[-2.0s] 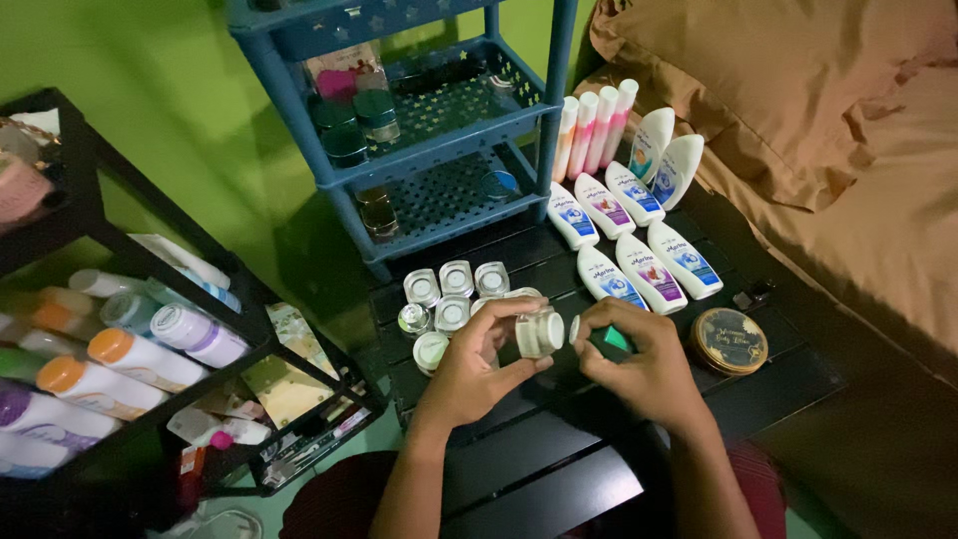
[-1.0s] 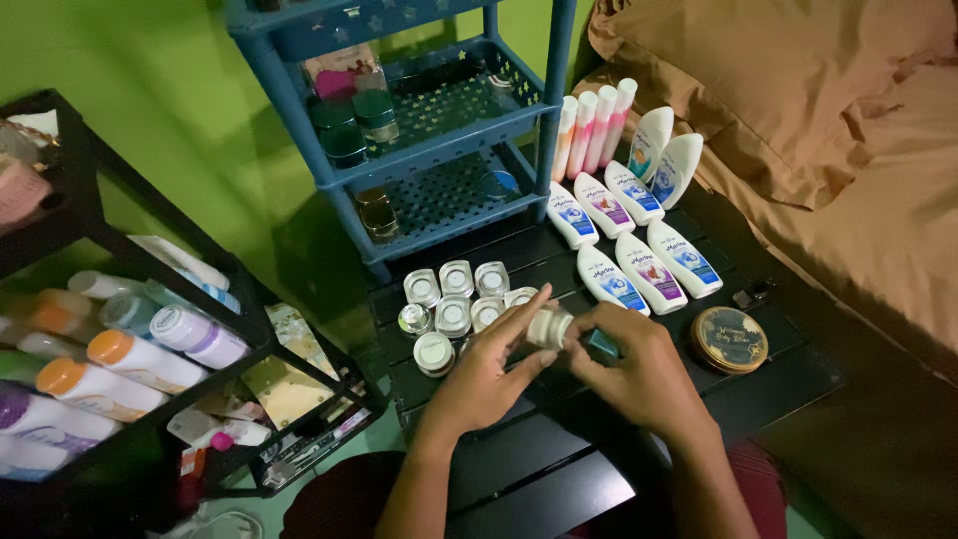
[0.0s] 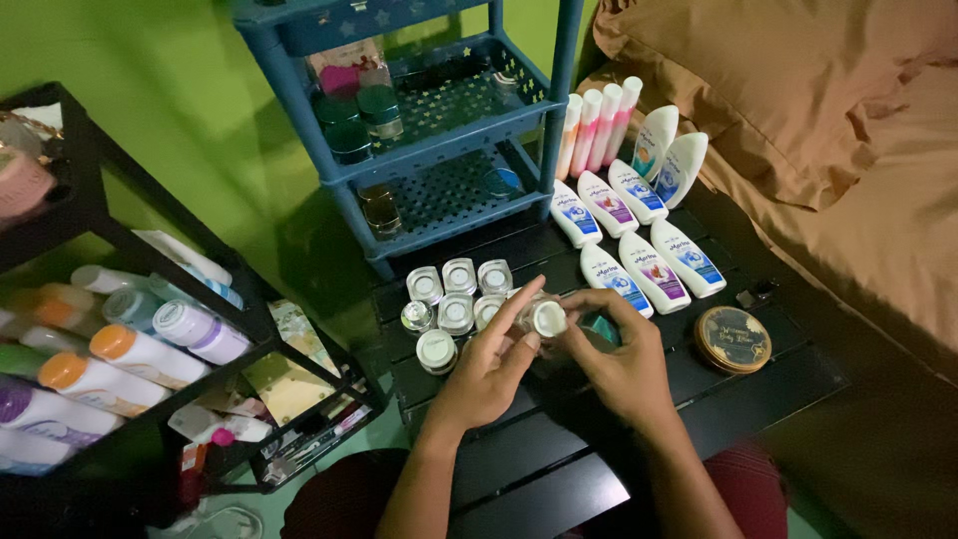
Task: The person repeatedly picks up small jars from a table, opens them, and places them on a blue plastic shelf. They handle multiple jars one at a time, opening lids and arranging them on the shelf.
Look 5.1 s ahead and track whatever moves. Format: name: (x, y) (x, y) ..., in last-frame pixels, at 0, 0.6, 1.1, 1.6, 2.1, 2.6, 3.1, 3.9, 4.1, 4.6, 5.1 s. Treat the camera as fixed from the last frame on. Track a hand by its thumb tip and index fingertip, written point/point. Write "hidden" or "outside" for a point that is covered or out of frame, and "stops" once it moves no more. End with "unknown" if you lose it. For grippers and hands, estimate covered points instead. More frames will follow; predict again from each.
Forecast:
small clear cream jar: (543, 319) (538, 315) (538, 316) (527, 322) (501, 314) (498, 316) (505, 314) (527, 305) stops
teal jar lid: (602, 326) (595, 336) (596, 333) (581, 337) (578, 325) (578, 317) (571, 309) (555, 308) (553, 310) stops
white inner jar seal: (551, 319) (546, 318) (544, 316) (531, 322) (504, 316) (501, 316) (508, 314) hidden hidden hidden hidden
left hand: (534, 338)/(542, 280) (533, 333)/(537, 275) (534, 339)/(538, 282) (530, 323)/(537, 295) (504, 308)/(507, 288) (501, 304)/(506, 288) (498, 308)/(508, 286) (527, 318)/(524, 275) (531, 327)/(530, 286) (528, 324)/(528, 279) (530, 326)/(531, 288)
right hand: (561, 326)/(567, 303) (556, 328)/(553, 308) (554, 321)/(558, 302) (572, 308)/(568, 297) (596, 302)/(574, 293) (612, 282)/(553, 286) (601, 291)/(560, 279) (542, 340)/(559, 281) (548, 343)/(558, 289) (549, 341)/(558, 286) (553, 351)/(554, 305)

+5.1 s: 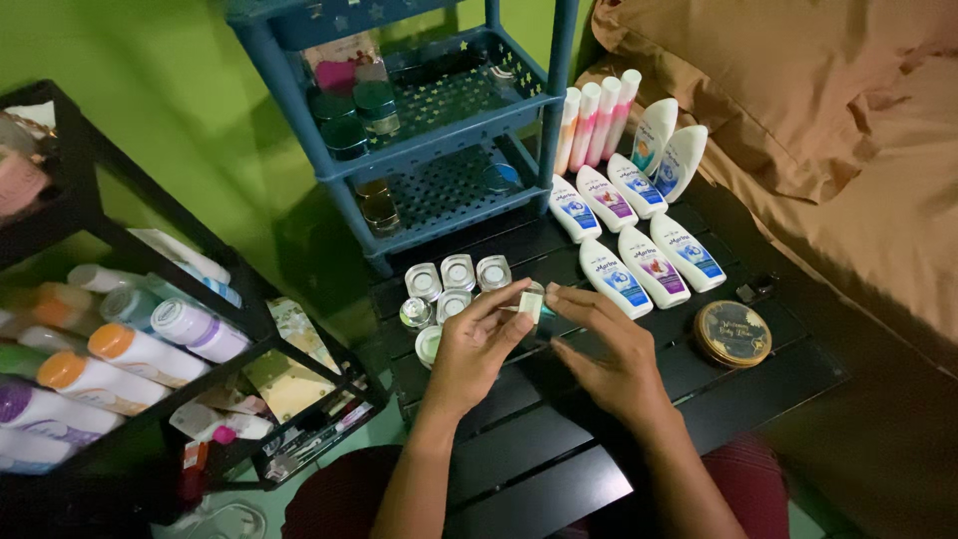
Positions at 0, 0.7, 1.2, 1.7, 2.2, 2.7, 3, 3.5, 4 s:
small clear cream jar: (528, 305) (533, 310) (535, 310) (525, 318) (516, 326) (534, 308) (524, 310) (472, 248) (414, 129)
teal jar lid: (546, 308) (551, 314) (550, 308) (533, 314) (524, 325) (538, 300) (529, 302) (477, 238) (423, 119)
left hand: (528, 321)/(529, 284) (534, 325)/(532, 281) (524, 313)/(534, 278) (549, 331)/(531, 295) (506, 304)/(511, 310) (505, 303)/(520, 298) (496, 304)/(506, 302) (439, 274)/(434, 247) (370, 207)/(300, 168)
right hand: (552, 346)/(552, 300) (542, 348)/(554, 289) (537, 341)/(568, 272) (531, 346)/(545, 284) (520, 360)/(534, 289) (537, 336)/(549, 269) (521, 339)/(536, 272) (470, 275)/(487, 213) (414, 153)/(432, 85)

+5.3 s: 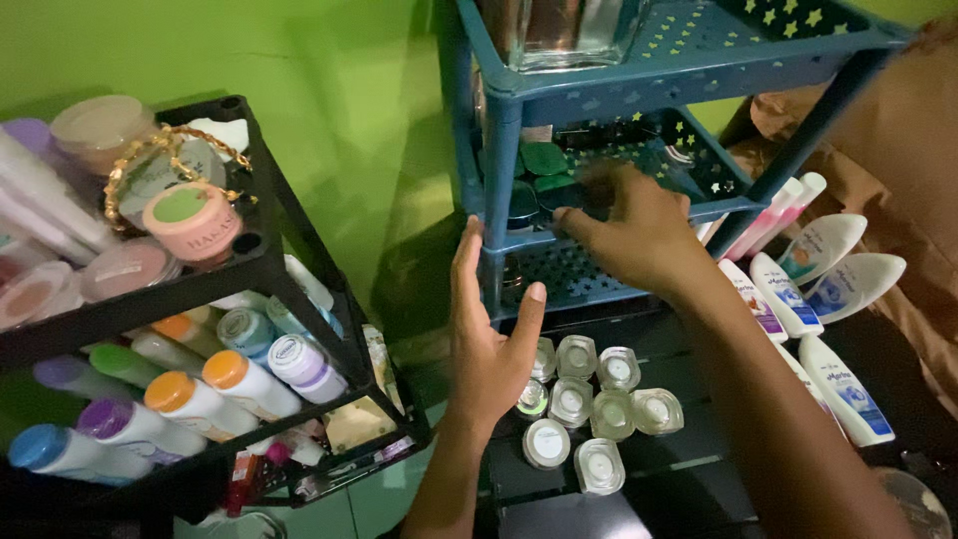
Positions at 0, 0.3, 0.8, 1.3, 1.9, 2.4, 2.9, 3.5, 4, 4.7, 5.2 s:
small clear cream jar: (656, 410) (656, 410) (656, 410) (656, 410) (656, 410) (656, 410) (656, 410) (656, 410) (656, 410) (666, 417) (701, 395)
left hand: (538, 288)/(476, 226) (540, 289)/(476, 226) (543, 303)/(466, 239) (585, 379)/(561, 349) (604, 416)/(602, 384) (602, 420)/(600, 391) (622, 418)/(613, 382) (607, 419)/(603, 387) (616, 434)/(611, 411) (589, 418)/(592, 395) (635, 434)/(636, 405)
right hand: (562, 220)/(593, 182) (562, 218)/(593, 179) (631, 311)/(662, 265) (675, 415)/(702, 380) (657, 429)/(679, 395) (656, 427)/(678, 391) (654, 425)/(680, 388) (653, 423)/(681, 388) (661, 429)/(679, 392) (655, 446)/(687, 394) (699, 415)/(719, 384)

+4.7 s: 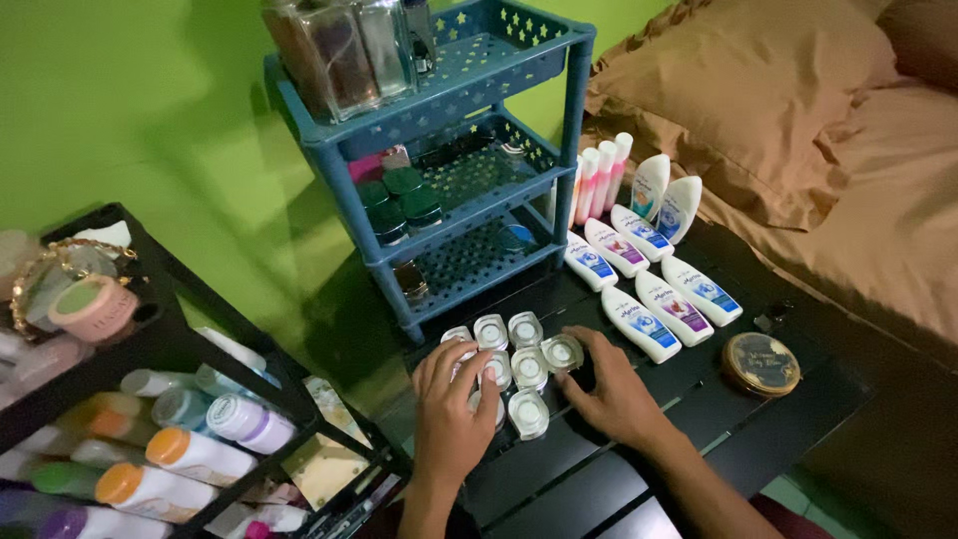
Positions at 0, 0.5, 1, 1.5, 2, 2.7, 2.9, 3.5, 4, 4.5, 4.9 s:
small clear cream jar: (561, 353) (580, 325) (577, 341) (563, 334) (562, 340) (551, 339) (553, 338) (565, 341) stops
teal jar lid: hidden hidden (581, 332) (567, 326) (566, 333) (558, 328) (559, 327) (573, 332) (572, 335) stops
left hand: (491, 373)/(488, 355) (522, 368)/(515, 346) (602, 365)/(566, 300) (577, 355)/(549, 295) (575, 361)/(547, 302) (565, 354)/(544, 298) (568, 348)/(540, 302) (566, 357)/(554, 306) (556, 358)/(553, 313) (560, 363)/(556, 314) (562, 367)/(559, 315)
right hand: (559, 379)/(568, 328) (580, 340)/(589, 310) (608, 325)/(567, 329) (591, 328)/(571, 317) (582, 337)/(572, 314) (575, 352)/(580, 311) (580, 346)/(574, 315) (563, 359)/(581, 315) stops

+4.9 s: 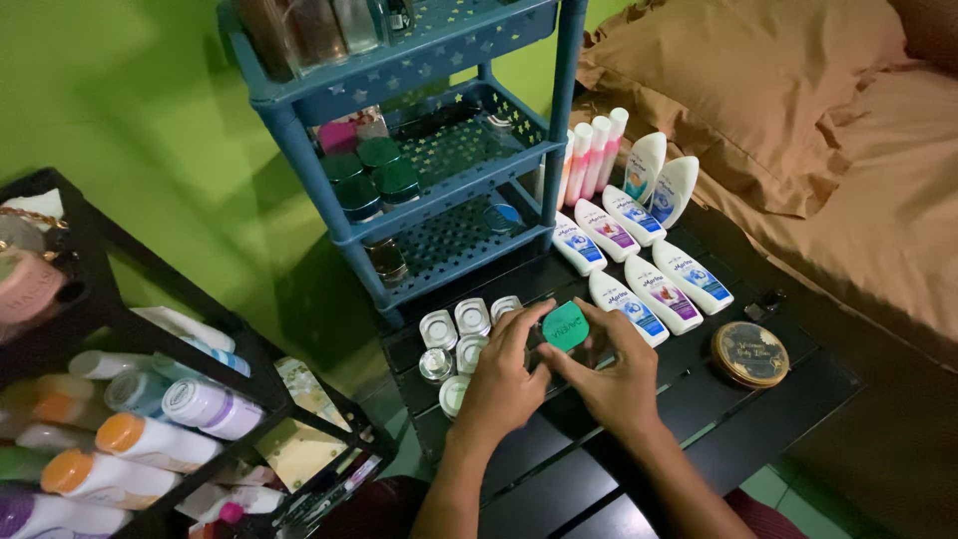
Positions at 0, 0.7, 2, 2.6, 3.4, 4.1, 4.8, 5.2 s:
teal jar lid: (564, 326) (571, 320) (622, 321) (615, 324) (596, 362) (592, 363) (591, 354) (588, 352)
white inner jar seal: hidden hidden (562, 330) (554, 330) (542, 335) (552, 331) (551, 335) (553, 339)
left hand: (550, 355)/(549, 300) (563, 357)/(548, 305) (571, 361)/(553, 306) (572, 365)/(547, 296) (554, 361)/(539, 307) stops
right hand: (545, 351)/(578, 299) (567, 350)/(581, 293) (646, 307)/(602, 294) (641, 307)/(591, 297) (554, 368)/(564, 329) (559, 358)/(560, 334) (556, 359)/(562, 341) (557, 361)/(564, 345)

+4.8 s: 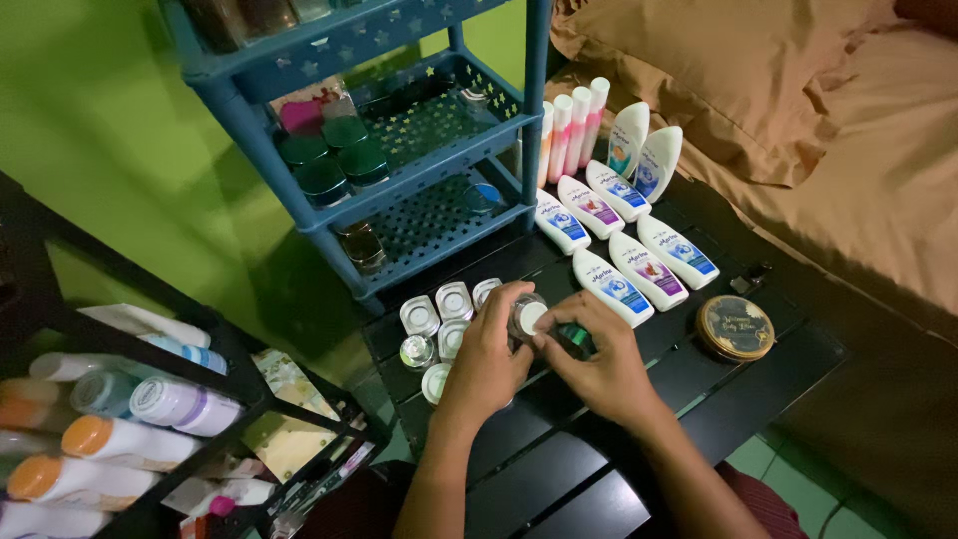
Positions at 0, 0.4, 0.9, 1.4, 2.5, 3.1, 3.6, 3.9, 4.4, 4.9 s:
small clear cream jar: (528, 317) (529, 320) (534, 323) (536, 328) (535, 318) (536, 320) (541, 319) (541, 321) (540, 320) (548, 323)
teal jar lid: (573, 335) (571, 333) (569, 337) (568, 343) (617, 326) (619, 328) (617, 328) (618, 329) (614, 329) (607, 337)
white inner jar seal: (533, 317) (535, 321) (539, 323) (541, 330) (602, 308) (609, 305) (607, 307) (608, 308) (600, 311) (575, 329)
left hand: (529, 343)/(528, 283) (532, 345)/(529, 289) (526, 352)/(536, 292) (532, 354)/(538, 296) (567, 349)/(532, 284) (562, 342)/(525, 292) (573, 353)/(540, 289) (573, 358)/(529, 298) (560, 345)/(534, 291) (550, 351)/(552, 287)
right hand: (539, 341)/(544, 323) (540, 343)/(546, 327) (548, 346)/(550, 326) (546, 354)/(553, 333) (619, 314)/(605, 312) (622, 313)/(598, 311) (622, 313)/(607, 310) (622, 314)/(612, 313) (612, 317)/(602, 315) (578, 345)/(584, 332)

